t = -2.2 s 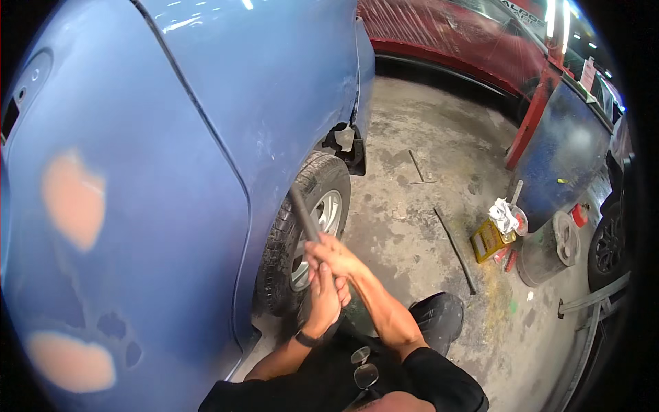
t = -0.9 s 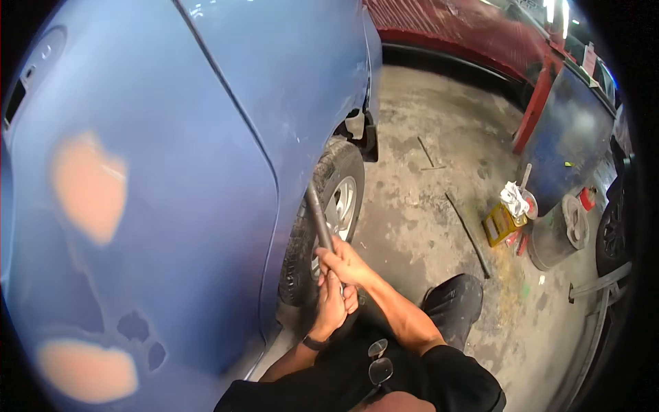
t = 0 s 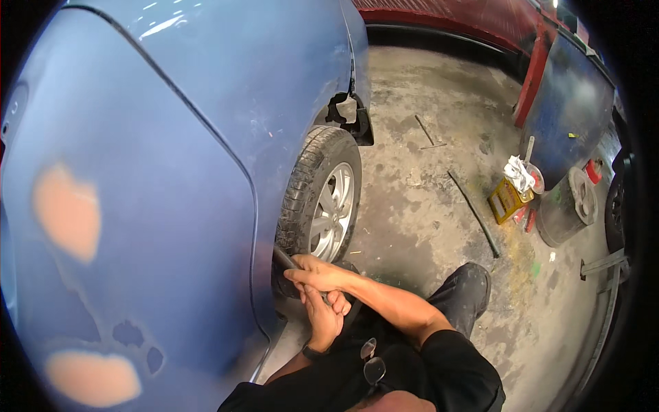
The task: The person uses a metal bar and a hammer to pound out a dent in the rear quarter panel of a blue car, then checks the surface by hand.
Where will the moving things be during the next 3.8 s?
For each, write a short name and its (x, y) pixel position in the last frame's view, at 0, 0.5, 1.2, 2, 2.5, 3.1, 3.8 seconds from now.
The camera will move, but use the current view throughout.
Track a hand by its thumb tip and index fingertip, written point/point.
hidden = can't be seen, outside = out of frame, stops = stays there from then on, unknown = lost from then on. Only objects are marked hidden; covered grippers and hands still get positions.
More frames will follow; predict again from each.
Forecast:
hammer with a long metal handle: (291, 265) (301, 256) (293, 266) (347, 217) (326, 232) (313, 192) (314, 190)
left hand: (305, 284)/(322, 286) (322, 285)/(337, 290) (307, 287)/(326, 290) (368, 275)/(374, 282) (344, 279)/(356, 288) (323, 242)/(346, 249) (328, 246)/(354, 255)
right hand: (287, 273)/(297, 276) (300, 271)/(307, 274) (289, 275)/(298, 279) (349, 253)/(352, 258) (322, 247)/(329, 258) (313, 217)/(315, 229) (314, 223)/(321, 231)

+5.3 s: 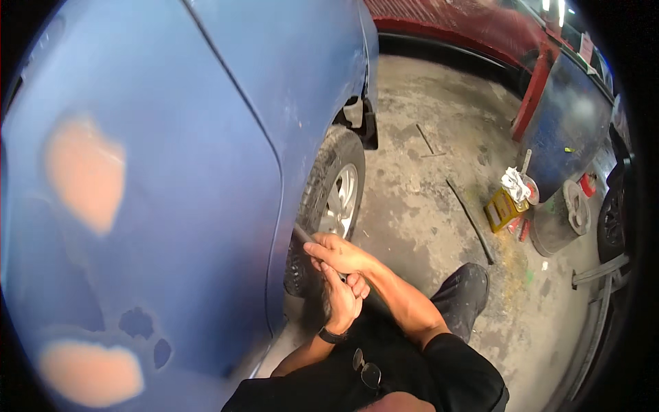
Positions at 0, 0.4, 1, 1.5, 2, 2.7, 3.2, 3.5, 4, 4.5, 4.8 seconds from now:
hammer with a long metal handle: (308, 240) (314, 257) (315, 260) (320, 260) (346, 243) (415, 258) (405, 262) (406, 261) (417, 260) (414, 258) (406, 259)
left hand: (323, 264)/(344, 265) (329, 283)/(355, 291) (333, 292)/(358, 296) (333, 286)/(360, 291) (366, 294)/(387, 296) (313, 131)/(307, 124) (306, 121)/(307, 115) (302, 135)/(303, 135) (351, 198)/(337, 151) unknown
right hand: (307, 246)/(315, 258) (311, 268)/(321, 276) (316, 275)/(326, 282) (317, 274)/(325, 281) (352, 281)/(351, 281) (407, 251)/(407, 255) (395, 262)/(394, 265) (400, 260)/(399, 262) (412, 254)/(413, 257) (411, 253)/(412, 255) (404, 253)/(404, 255)

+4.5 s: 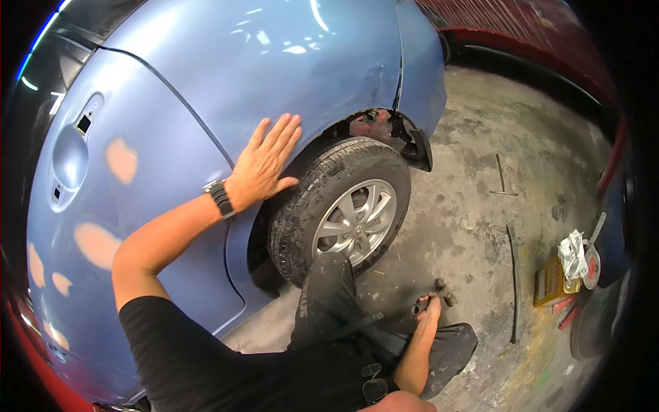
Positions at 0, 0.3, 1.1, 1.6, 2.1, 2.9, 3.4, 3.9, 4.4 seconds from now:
hammer with a long metal handle: (430, 300) (423, 297) (422, 293) (423, 297) (424, 295) (384, 213) (329, 191) (338, 168) (299, 198)
right hand: (430, 293)/(429, 295) (424, 290)/(422, 292) (420, 283)/(417, 285) (418, 288)/(415, 288) (425, 287)/(421, 287) (377, 225)/(378, 232) (318, 205)/(322, 217) (329, 179)/(333, 190) (294, 203)/(303, 214)

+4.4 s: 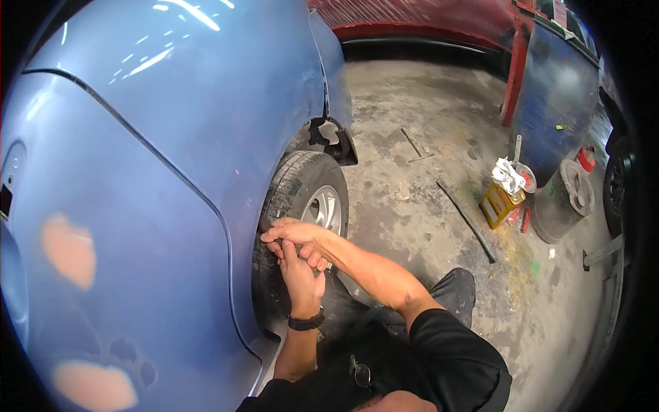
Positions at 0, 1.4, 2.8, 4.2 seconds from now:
hammer with a long metal handle: (271, 231) (310, 180) (301, 205) (277, 241)
left hand: (287, 239)/(295, 241) (328, 204)/(338, 211) (324, 232)/(334, 232) (298, 259)/(308, 260)
right hand: (264, 238)/(278, 246) (295, 232)/(294, 232) (302, 220)/(310, 227) (277, 248)/(285, 253)

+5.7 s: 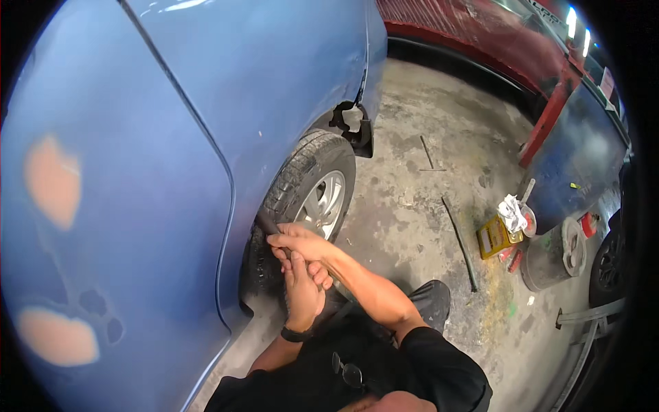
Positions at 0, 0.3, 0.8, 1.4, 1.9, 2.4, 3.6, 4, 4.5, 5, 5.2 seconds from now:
hammer with a long metal handle: (272, 229) (318, 198) (324, 202) (304, 221) (294, 216) (298, 217) (268, 263) (313, 223) (266, 252) (293, 240) (265, 257)
left hand: (298, 251)/(309, 253) (329, 249)/(340, 257) (341, 253)/(344, 260) (316, 267)/(332, 276) (305, 269)/(326, 272) (314, 260)/(333, 263) (275, 285)/(291, 289) (311, 274)/(326, 283) (278, 275)/(298, 279) (305, 282)/(326, 289) (267, 279)/(289, 301)
right hand: (274, 239)/(282, 244) (314, 223)/(314, 224) (318, 224)/(322, 230) (301, 238)/(308, 246) (293, 241)/(304, 261) (300, 239)/(309, 253) (259, 272)/(268, 281) (307, 253)/(309, 262) (264, 262)/(273, 267) (288, 267)/(295, 272) (257, 267)/(270, 271)

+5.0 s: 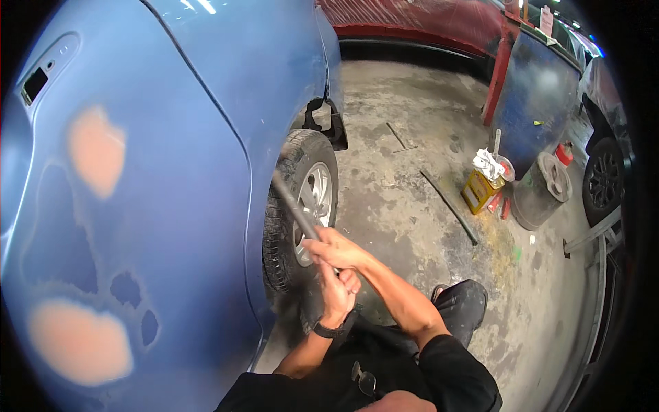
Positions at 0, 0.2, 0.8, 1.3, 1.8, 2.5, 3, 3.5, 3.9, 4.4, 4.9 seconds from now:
hammer with a long metal handle: (303, 221) (281, 244) (326, 204) (283, 229) (292, 218) (282, 254) (327, 196) (279, 228) (288, 220) (294, 214) (305, 184)
left hand: (322, 259)/(342, 261) (287, 265)/(312, 280) (335, 251)/(354, 250) (293, 260)/(314, 270) (301, 247)/(323, 269) (291, 270)/(318, 279) (342, 249)/(359, 263) (289, 248)/(316, 262) (297, 248)/(321, 263) (309, 240)/(334, 246) (308, 234)/(333, 238)
right hand: (305, 244)/(311, 250) (275, 254)/(288, 258) (328, 231)/(330, 237) (277, 238)/(288, 256) (288, 230)/(295, 237) (270, 259)/(277, 264) (329, 222)/(331, 229) (272, 235)/(283, 245) (282, 229)/(287, 236) (298, 225)/(305, 233) (302, 212)/(303, 217)

